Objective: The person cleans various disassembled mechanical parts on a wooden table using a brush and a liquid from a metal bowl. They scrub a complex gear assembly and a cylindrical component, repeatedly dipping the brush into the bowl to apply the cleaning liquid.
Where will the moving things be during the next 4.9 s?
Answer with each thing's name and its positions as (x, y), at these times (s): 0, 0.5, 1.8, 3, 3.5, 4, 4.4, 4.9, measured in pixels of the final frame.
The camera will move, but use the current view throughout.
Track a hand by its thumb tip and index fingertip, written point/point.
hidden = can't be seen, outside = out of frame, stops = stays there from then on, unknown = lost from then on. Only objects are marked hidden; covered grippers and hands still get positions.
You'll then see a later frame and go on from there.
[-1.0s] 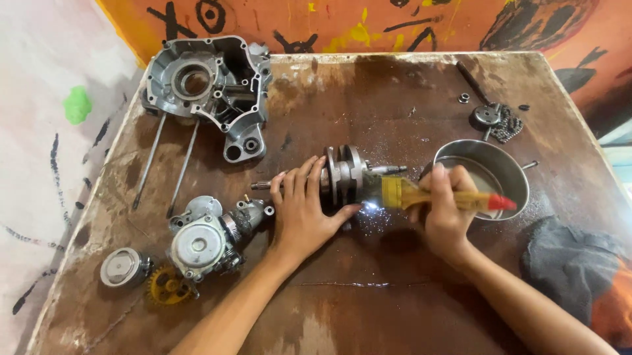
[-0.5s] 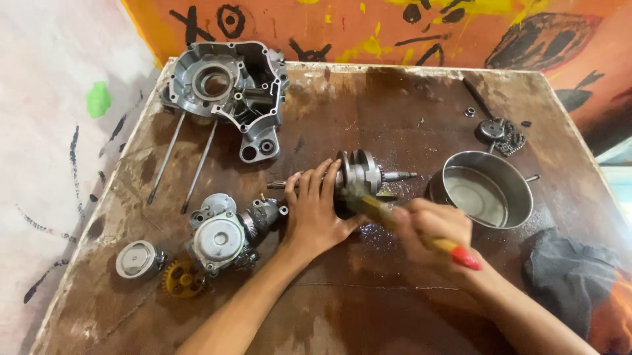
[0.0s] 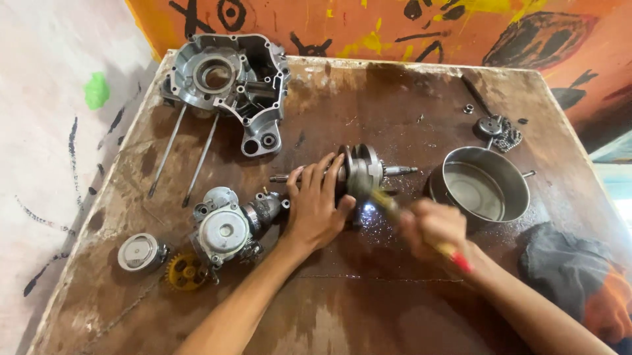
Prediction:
yellow paintbrush with red tip: (410, 223) (415, 230) (418, 208) (399, 241) (416, 226) (399, 214) (413, 209) (478, 221)
left hand: (354, 198)/(338, 157) (335, 185)/(335, 159) (341, 184)/(338, 156) (341, 185)/(338, 158) (342, 181)/(336, 157) (341, 180)/(328, 148) (343, 179)/(332, 148) (342, 181)/(336, 155)
right hand: (405, 213)/(413, 227) (388, 222)/(396, 231) (402, 199)/(413, 220) (391, 231)/(403, 243) (391, 222)/(409, 236) (388, 204)/(403, 220) (403, 192)/(404, 207) (465, 197)/(482, 215)

